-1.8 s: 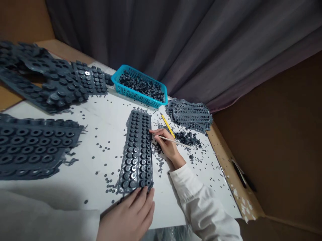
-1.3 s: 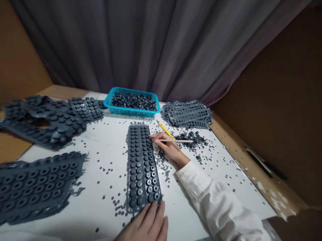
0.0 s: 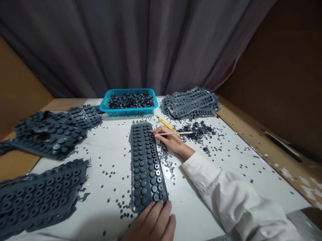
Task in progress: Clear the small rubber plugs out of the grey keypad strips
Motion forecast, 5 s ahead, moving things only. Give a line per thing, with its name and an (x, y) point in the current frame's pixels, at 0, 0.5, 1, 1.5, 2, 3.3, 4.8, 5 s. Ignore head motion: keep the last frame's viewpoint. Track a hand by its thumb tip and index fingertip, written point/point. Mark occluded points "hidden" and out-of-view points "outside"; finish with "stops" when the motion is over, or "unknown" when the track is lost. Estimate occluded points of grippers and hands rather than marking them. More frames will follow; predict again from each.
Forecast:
thin pale wooden stick: (174, 133) (173, 137) (177, 132) (181, 129) (186, 129) (178, 134) stops
left hand: (169, 235)/(172, 217) (167, 231)/(172, 216) (170, 230)/(172, 216) (150, 142)/(150, 137) (156, 135)/(154, 138) (152, 137)/(153, 138) stops
right hand: (155, 135)/(156, 137) (157, 129)/(156, 130) (158, 137)/(159, 138) (163, 129)/(165, 133) (167, 125)/(168, 129) (158, 137)/(159, 138) (159, 134)/(159, 136) (160, 134)/(160, 135)

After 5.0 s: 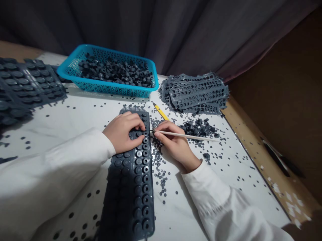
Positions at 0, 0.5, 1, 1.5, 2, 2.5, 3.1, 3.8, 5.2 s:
thin pale wooden stick: (185, 136) (176, 141) (170, 147) (174, 135) (171, 135) (170, 131) (173, 127) (169, 125) (173, 128)
left hand: (143, 135)/(143, 131) (144, 134)/(145, 113) (143, 134)/(144, 113) (143, 134)/(144, 112) (143, 134)/(144, 112) (143, 134)/(143, 111) (143, 134)/(142, 111) (143, 134)/(138, 110) (143, 134)/(138, 111)
right hand: (155, 132)/(156, 133) (151, 131)/(148, 130) (149, 128)/(146, 129) (150, 126)/(148, 125) (154, 118)/(149, 118) (148, 120)/(146, 120) (149, 119)/(147, 119) (145, 119)/(143, 118) (145, 124)/(143, 124)

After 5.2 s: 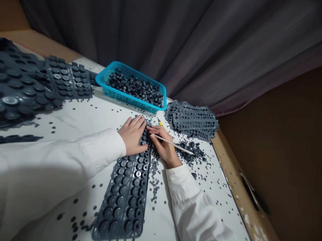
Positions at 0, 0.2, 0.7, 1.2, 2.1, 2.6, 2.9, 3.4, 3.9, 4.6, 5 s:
thin pale wooden stick: (173, 144) (168, 149) (176, 145) (167, 150) (166, 159) (172, 159) (166, 163) (174, 163) (166, 172) (181, 158) (179, 155)
left hand: (146, 143)/(146, 122) (146, 143)/(146, 123) (146, 143)/(146, 122) (146, 143)/(146, 123) (146, 144)/(146, 123) (147, 144)/(146, 122) (146, 144)/(146, 123) (144, 135)/(146, 121) (141, 135)/(146, 122) (141, 137)/(145, 133) (141, 138)/(144, 135)
right hand: (151, 135)/(150, 135) (151, 134)/(148, 134) (153, 138)/(151, 138) (158, 133)/(153, 131) (150, 138)/(146, 136) (150, 146)/(147, 146) (148, 142)/(145, 140) (152, 151)/(150, 150) (148, 147)/(145, 146) (162, 142)/(160, 142) unknown

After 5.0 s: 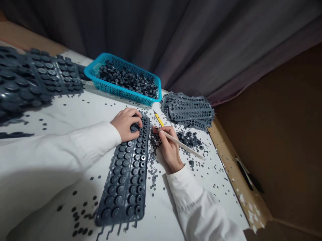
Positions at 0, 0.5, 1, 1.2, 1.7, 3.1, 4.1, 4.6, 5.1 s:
thin pale wooden stick: (176, 143) (173, 140) (171, 141) (171, 141) (169, 142) (172, 138) (171, 143) (167, 160) (162, 165)
left hand: (138, 131)/(140, 128) (140, 130)/(140, 129) (140, 129)/(140, 130) (140, 129)/(140, 130) (140, 129)/(140, 130) (137, 134)/(139, 132) (139, 134)/(139, 134) (156, 213)/(146, 209) outside/(139, 232)

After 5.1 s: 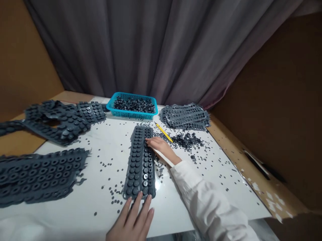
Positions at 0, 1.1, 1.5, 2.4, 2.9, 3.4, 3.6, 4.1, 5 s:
thin pale wooden stick: (165, 159) (171, 157) (170, 167) (170, 168) (172, 168) (174, 167) (180, 170) (172, 182) (170, 192)
right hand: (149, 145)/(146, 146) (155, 149)/(152, 148) (152, 154)/(148, 156) (155, 153)/(151, 153) (153, 165)/(149, 165) (159, 155)/(155, 153) (158, 164)/(155, 163) (154, 166)/(150, 165) (152, 167)/(147, 166)

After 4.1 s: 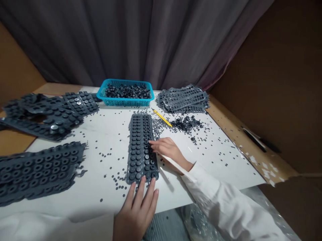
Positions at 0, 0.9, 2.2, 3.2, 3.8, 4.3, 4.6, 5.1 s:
thin pale wooden stick: (174, 164) (173, 173) (178, 161) (174, 179) (180, 156) (181, 152) (179, 154) (177, 154)
left hand: (153, 204)/(157, 190) (154, 204)/(157, 191) (154, 205)/(158, 191) (154, 205)/(158, 191) (155, 203)/(158, 190) (144, 160)/(144, 161) (145, 156)/(145, 156) (146, 154)/(145, 157)
right hand: (155, 151)/(151, 150) (153, 152)/(148, 152) (160, 150)/(155, 150) (153, 157)/(147, 156) (155, 157)/(153, 158) (156, 154)/(154, 155) (153, 157)/(152, 157) (153, 156)/(152, 157)

